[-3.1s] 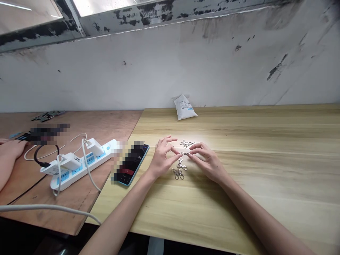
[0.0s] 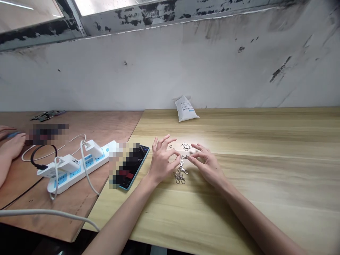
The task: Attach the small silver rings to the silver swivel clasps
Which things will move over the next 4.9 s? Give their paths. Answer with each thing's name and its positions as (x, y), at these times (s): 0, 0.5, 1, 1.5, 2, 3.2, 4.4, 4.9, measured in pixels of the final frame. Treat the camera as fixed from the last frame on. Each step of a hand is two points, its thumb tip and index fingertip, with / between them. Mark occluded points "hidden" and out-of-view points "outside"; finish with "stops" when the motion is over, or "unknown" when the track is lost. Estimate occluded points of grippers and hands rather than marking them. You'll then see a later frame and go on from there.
silver swivel clasp: (185, 157) (189, 160) (193, 160) (193, 160) (193, 158) (185, 155) stops
left hand: (179, 156)/(180, 158) (174, 157)/(175, 153) (176, 155)/(176, 155) (175, 155)/(174, 157) (178, 160)/(176, 161) (182, 158)/(181, 159) (184, 158)/(182, 159) (185, 159)/(185, 161)
right hand: (188, 157)/(189, 160) (195, 155)/(193, 157) (200, 152)/(199, 157) (202, 152)/(201, 154) (196, 154)/(194, 154) (189, 156)/(186, 157) stops

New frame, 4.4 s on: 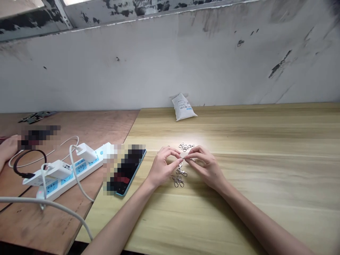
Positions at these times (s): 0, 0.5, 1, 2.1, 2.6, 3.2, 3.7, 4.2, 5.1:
silver swivel clasp: (185, 159) (186, 158) (185, 159) (185, 172) (185, 172) (185, 172) (185, 172) hidden hidden
silver swivel clasp: hidden hidden hidden (189, 152) (189, 158) (189, 160) (185, 156) (184, 157) (185, 160)
small silver ring: hidden hidden hidden hidden (176, 158) (178, 157) (178, 158) (181, 158) (183, 160)
left hand: (182, 160)/(181, 161) (183, 161)/(183, 163) (180, 158)/(181, 158) (170, 155)/(171, 154) (176, 158)/(174, 159) (178, 158)/(178, 158) (178, 158)/(178, 158) (180, 160)/(180, 161) (184, 162)/(182, 162)
right hand: (187, 159)/(184, 159) (189, 158)/(185, 159) (190, 159)/(187, 163) (189, 158)/(186, 158) (191, 156)/(191, 160) (191, 158)/(189, 162) (189, 156)/(186, 158) (187, 157)/(184, 158) (185, 160)/(180, 160)

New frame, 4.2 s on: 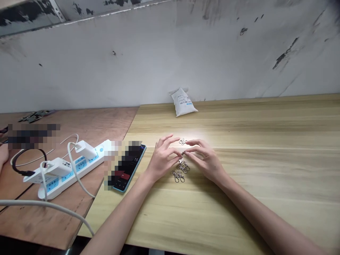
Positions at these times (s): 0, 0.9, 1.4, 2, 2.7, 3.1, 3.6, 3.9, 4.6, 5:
silver swivel clasp: (184, 153) (185, 156) (186, 155) (182, 157) (182, 153) (182, 151) (187, 152) (185, 162) hidden hidden
silver swivel clasp: (191, 142) (191, 142) (191, 142) (191, 142) (191, 142) (191, 142) (191, 142) (191, 142) (193, 152) (191, 153)
left hand: (181, 156)/(180, 157) (184, 158)/(182, 158) (185, 157)/(183, 157) (183, 151)/(181, 154) (183, 152)/(182, 156) (183, 152)/(179, 151) (183, 153)/(183, 153) (182, 160)/(182, 160) (170, 152)/(171, 153) (170, 152)/(171, 151)
right hand: (187, 153)/(184, 154) (185, 156)/(180, 156) (186, 153)/(182, 152) (182, 158)/(181, 162) (184, 157)/(181, 163) (185, 154)/(181, 159) (188, 153)/(191, 167) (186, 158)/(193, 169) (195, 149)/(197, 156) (194, 152)/(195, 158)

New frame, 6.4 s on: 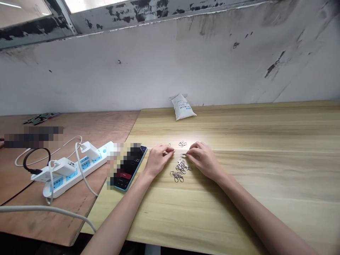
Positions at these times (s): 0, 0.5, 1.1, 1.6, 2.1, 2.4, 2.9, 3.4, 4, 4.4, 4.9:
silver swivel clasp: (183, 144) (183, 144) (183, 144) (183, 144) (183, 144) (183, 144) (183, 144) (183, 144) (187, 152) (185, 153) (183, 153)
small silver ring: (174, 151) (180, 155) (181, 155) (182, 157) (180, 152) (180, 152) hidden hidden hidden hidden hidden
left hand: (174, 152)/(175, 152) (180, 157)/(178, 157) (181, 157)/(181, 158) (182, 156)/(183, 157) (182, 154)/(180, 152) (180, 153)/(180, 153) (177, 157)/(176, 153) (168, 154)/(169, 155) (171, 154)/(171, 155) (173, 155)/(173, 157) (175, 155)/(174, 157)
right hand: (188, 154)/(187, 156) (187, 154)/(185, 154) (187, 152)/(186, 155) (183, 159)/(178, 157) (184, 157)/(179, 157) (186, 155)/(182, 157) (185, 157)/(186, 162) (188, 152)/(185, 148) (188, 149)/(185, 149) (187, 154)/(184, 153) (185, 153)/(185, 156)

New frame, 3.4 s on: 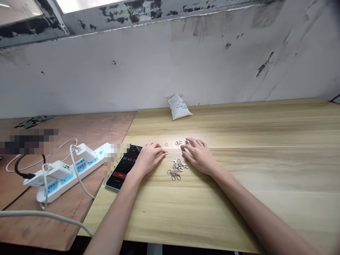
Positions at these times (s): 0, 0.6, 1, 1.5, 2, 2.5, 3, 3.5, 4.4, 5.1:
silver swivel clasp: (180, 143) (183, 152) (181, 153) (180, 153) (177, 153) (177, 153) (181, 149) (180, 151) stops
left hand: (166, 155)/(166, 155) (168, 154)/(168, 155) (170, 155)/(170, 157) (172, 155)/(171, 158) (176, 156)/(174, 157) (177, 157)/(176, 155) (175, 156)/(176, 155) (173, 156)/(173, 155) stops
right hand: (184, 152)/(182, 148) (185, 149)/(182, 149) (184, 154)/(181, 153) (182, 153)/(181, 156) (178, 154)/(175, 157) (179, 153)/(178, 157) (183, 151)/(182, 155) (183, 153)/(183, 156) (184, 150)/(182, 152) (184, 150)/(182, 151)

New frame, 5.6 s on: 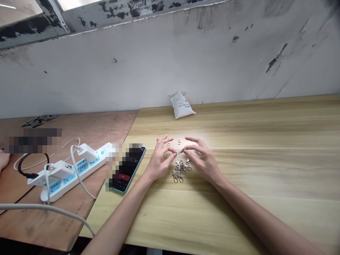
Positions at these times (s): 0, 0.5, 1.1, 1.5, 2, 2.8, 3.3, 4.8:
left hand: (175, 154)/(176, 156) (172, 151)/(173, 152) (177, 150)/(175, 148) (174, 150)/(175, 150) (176, 154)/(177, 157) (175, 152)/(175, 152) (174, 153)/(174, 153) (174, 149)/(177, 148)
right hand: (185, 151)/(182, 151) (185, 152)/(182, 154) (183, 153)/(180, 154) (185, 150)/(183, 153) (184, 153)/(186, 158) (186, 149)/(186, 154) (185, 152)/(185, 156) (186, 151)/(181, 148)

